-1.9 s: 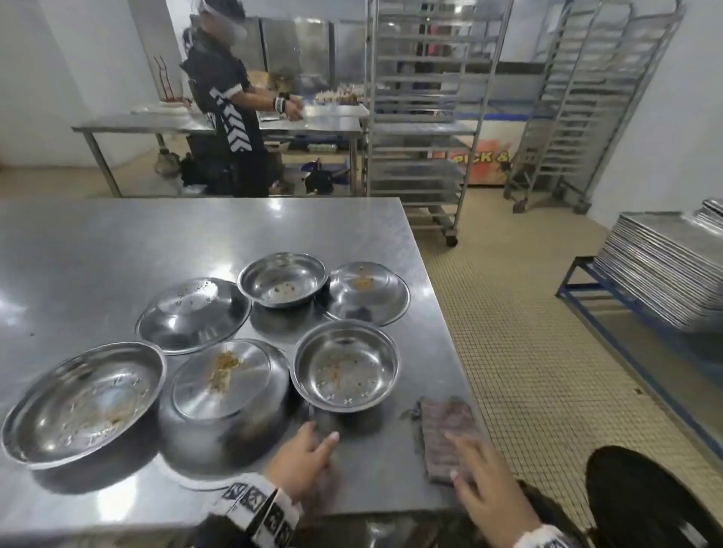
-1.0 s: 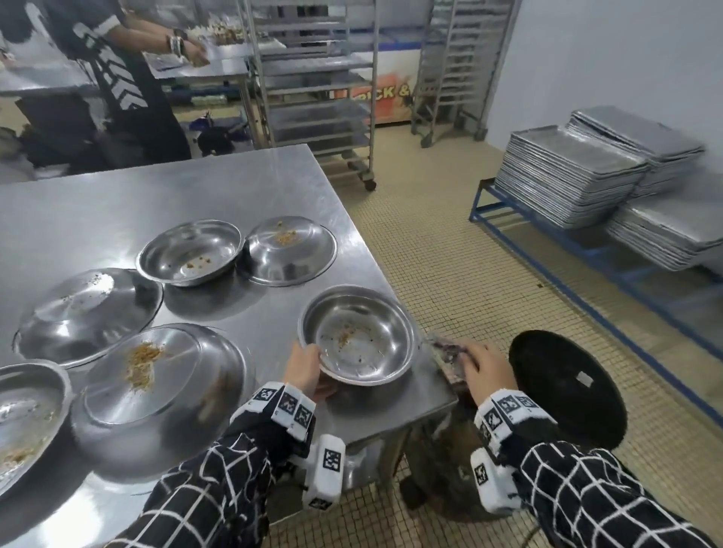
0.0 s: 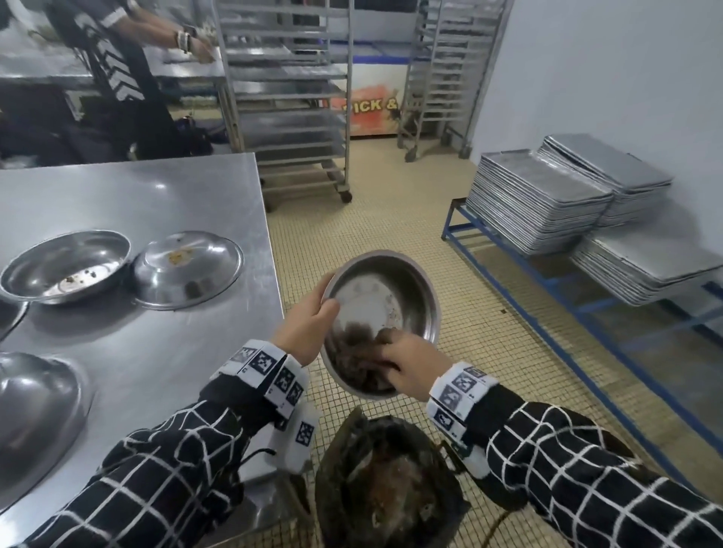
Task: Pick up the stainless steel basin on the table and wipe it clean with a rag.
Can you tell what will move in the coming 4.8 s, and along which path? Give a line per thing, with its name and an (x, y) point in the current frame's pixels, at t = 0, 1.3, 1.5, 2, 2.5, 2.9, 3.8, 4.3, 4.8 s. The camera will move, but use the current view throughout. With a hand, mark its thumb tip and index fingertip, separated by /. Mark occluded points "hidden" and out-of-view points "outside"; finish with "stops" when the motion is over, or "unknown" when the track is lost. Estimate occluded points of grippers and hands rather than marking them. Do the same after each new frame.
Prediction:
round stainless steel basin: (378, 323) (407, 279) (414, 275) (391, 254) (391, 262) (380, 260) (390, 251) (352, 263) (345, 261)
gray-brown rag: (361, 351) (413, 266) (397, 274) (392, 295) (381, 295) (394, 289) (455, 267) (402, 275) (338, 301)
left hand: (341, 295)/(355, 276) (388, 248)/(398, 234) (392, 239)/(403, 225) (361, 225)/(367, 209) (358, 222)/(369, 214) (351, 218)/(363, 207) (359, 266)/(339, 231) (320, 239)/(324, 244) (300, 223)/(302, 219)
right hand: (382, 358)/(361, 345) (427, 271)/(426, 256) (395, 287)/(385, 271) (398, 300)/(393, 288) (380, 309)/(377, 293) (383, 310)/(385, 286) (444, 263)/(441, 278) (395, 282)/(393, 277) (333, 321)/(332, 304)

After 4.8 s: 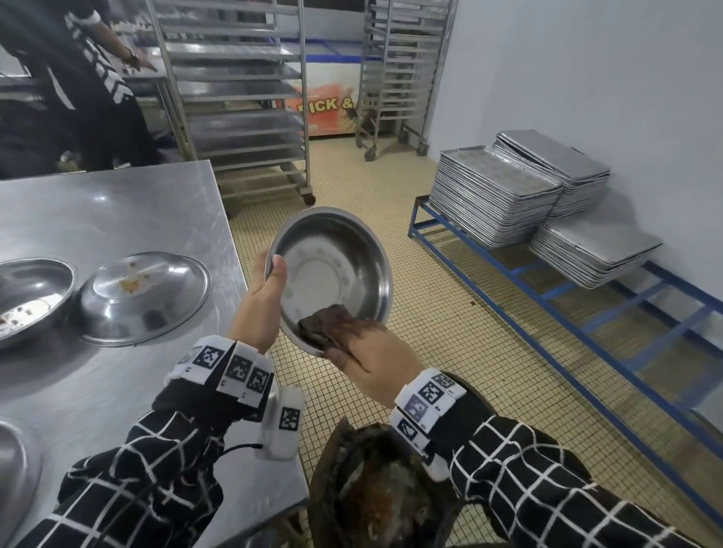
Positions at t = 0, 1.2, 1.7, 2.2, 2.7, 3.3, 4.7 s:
round stainless steel basin: (329, 281) (365, 331) (339, 294) (337, 303) (336, 309) (350, 332) (324, 314)
gray-brown rag: (325, 325) (412, 289) (407, 303) (320, 341) (322, 353) (383, 288) (337, 341)
left hand: (279, 247)/(277, 239) (330, 293)/(332, 294) (303, 305)/(287, 270) (292, 270)/(297, 264) (297, 264)/(310, 257) (304, 286)/(322, 284) (280, 269)/(293, 263)
right hand: (323, 350)/(318, 329) (412, 297)/(413, 303) (406, 295)/(398, 308) (317, 354)/(317, 342) (323, 377)/(312, 359) (375, 308)/(387, 266) (332, 375)/(335, 364)

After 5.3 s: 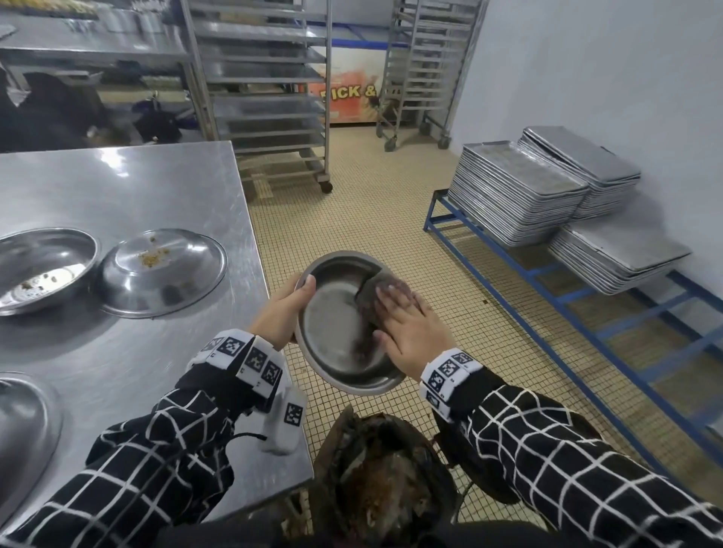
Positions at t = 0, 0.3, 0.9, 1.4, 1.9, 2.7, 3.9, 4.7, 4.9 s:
round stainless steel basin: (352, 323) (366, 331) (373, 299) (375, 300) (371, 300) (372, 296) (360, 264) (369, 318) (383, 327)
gray-brown rag: (377, 294) (391, 286) (431, 298) (439, 288) (432, 273) (433, 273) (412, 321) (414, 315) (438, 282)
left hand: (316, 272)/(330, 271) (331, 276)/(341, 283) (323, 264)/(340, 261) (318, 264)/(346, 274) (320, 257)/(342, 264) (321, 275)/(332, 279) (312, 258)/(323, 255) (338, 272)/(341, 279) (341, 282)/(345, 304)
right hand: (376, 332)/(374, 298) (399, 290)/(394, 275) (432, 290)/(428, 298) (440, 280)/(437, 296) (432, 269)/(431, 275) (434, 266)/(431, 270) (418, 304)/(408, 309) (415, 296)/(406, 291) (446, 280)/(436, 277)

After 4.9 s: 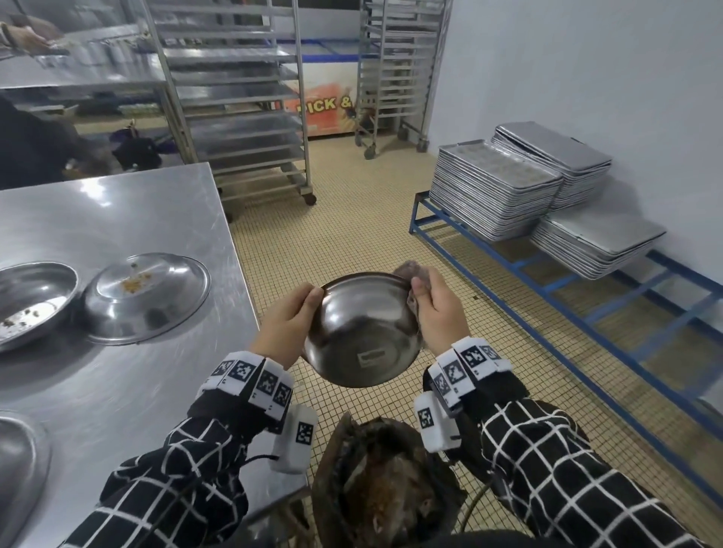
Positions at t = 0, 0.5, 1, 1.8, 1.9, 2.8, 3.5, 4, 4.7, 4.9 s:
round stainless steel basin: (361, 329) (355, 298) (344, 294) (341, 318) (342, 331) (345, 331) (367, 354) (355, 341) (363, 333) (367, 346)
gray-brown rag: (411, 280) (374, 297) (383, 294) (402, 317) (392, 290) (376, 276) (401, 297) (388, 286) (423, 307) (430, 326)
left hand: (317, 289)/(323, 309) (309, 275)/(324, 287) (292, 269)/(314, 278) (301, 282)/(314, 292) (314, 289)/(324, 303) (325, 282)/(333, 303) (340, 305)/(353, 323) (328, 286)/(344, 300) (326, 289)/(341, 307) (328, 301)/(338, 318)
right hand: (418, 277)/(410, 276) (362, 327)/(375, 285) (374, 315)/(385, 277) (410, 306)/(410, 292) (398, 297)/(403, 282) (374, 297)/(379, 270) (400, 294)/(396, 294) (391, 297)/(389, 288) (425, 302)/(415, 290) (431, 310)/(417, 312)

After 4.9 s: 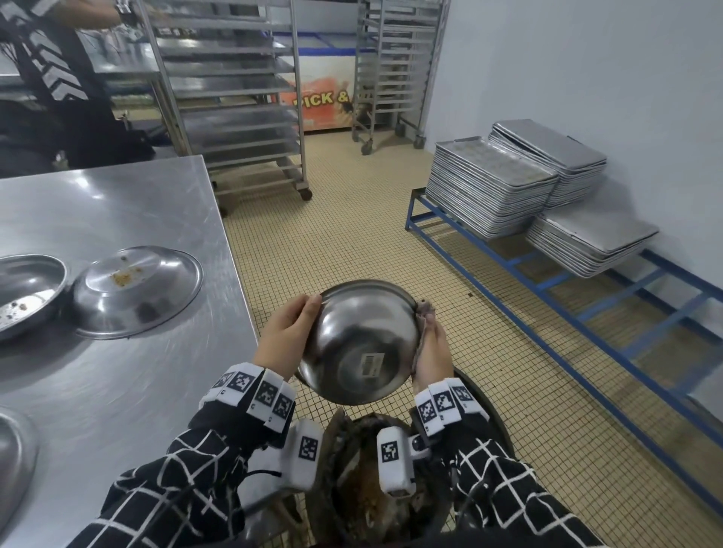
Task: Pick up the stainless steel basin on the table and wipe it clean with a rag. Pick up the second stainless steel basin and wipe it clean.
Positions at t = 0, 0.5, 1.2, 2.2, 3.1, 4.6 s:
round stainless steel basin: (359, 341) (354, 353) (340, 321) (360, 346) (343, 311) (162, 367)
gray-brown rag: (423, 322) (381, 291) (381, 290) (379, 285) (378, 294) (225, 353)
left hand: (320, 295)/(330, 313) (328, 301)/(340, 314) (309, 280)/(319, 301) (331, 300)/(339, 317) (304, 286)/(319, 306) (102, 415)/(80, 407)
right hand: (424, 306)/(410, 308) (381, 293)/(384, 279) (370, 318)/(379, 277) (382, 288)/(379, 293) (369, 311)/(378, 278) (196, 363)/(211, 354)

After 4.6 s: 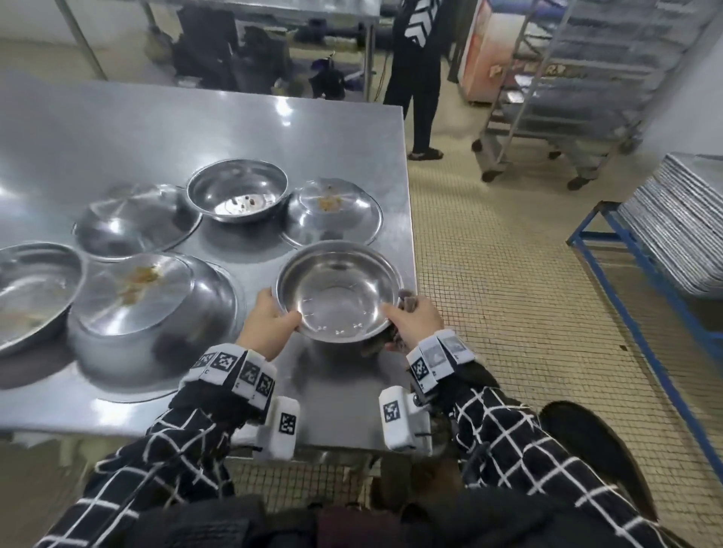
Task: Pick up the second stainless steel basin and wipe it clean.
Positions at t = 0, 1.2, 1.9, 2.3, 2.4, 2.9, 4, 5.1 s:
round stainless steel basin: (339, 293) (317, 288) stops
gray-brown rag: (404, 307) (361, 226) (269, 161) (266, 160) (272, 151) (412, 152) (659, 378) (654, 360)
round stainless steel basin: (237, 190) (237, 190) (245, 198) (240, 181) (239, 163) (353, 149) (583, 375) (643, 333)
left hand: (301, 314)/(289, 300) (234, 240)/(212, 229) (201, 203)/(198, 212) (196, 164)/(185, 163) (193, 142)/(179, 139) (309, 149)/(299, 128) (577, 339)/(573, 311) (640, 307)/(662, 282)
right hand: (380, 305)/(391, 302) (350, 226)/(351, 227) (267, 165)/(267, 167) (271, 165)/(262, 172) (272, 157)/(265, 161) (411, 147)/(416, 157) (653, 377)/(668, 367) (631, 376)/(622, 348)

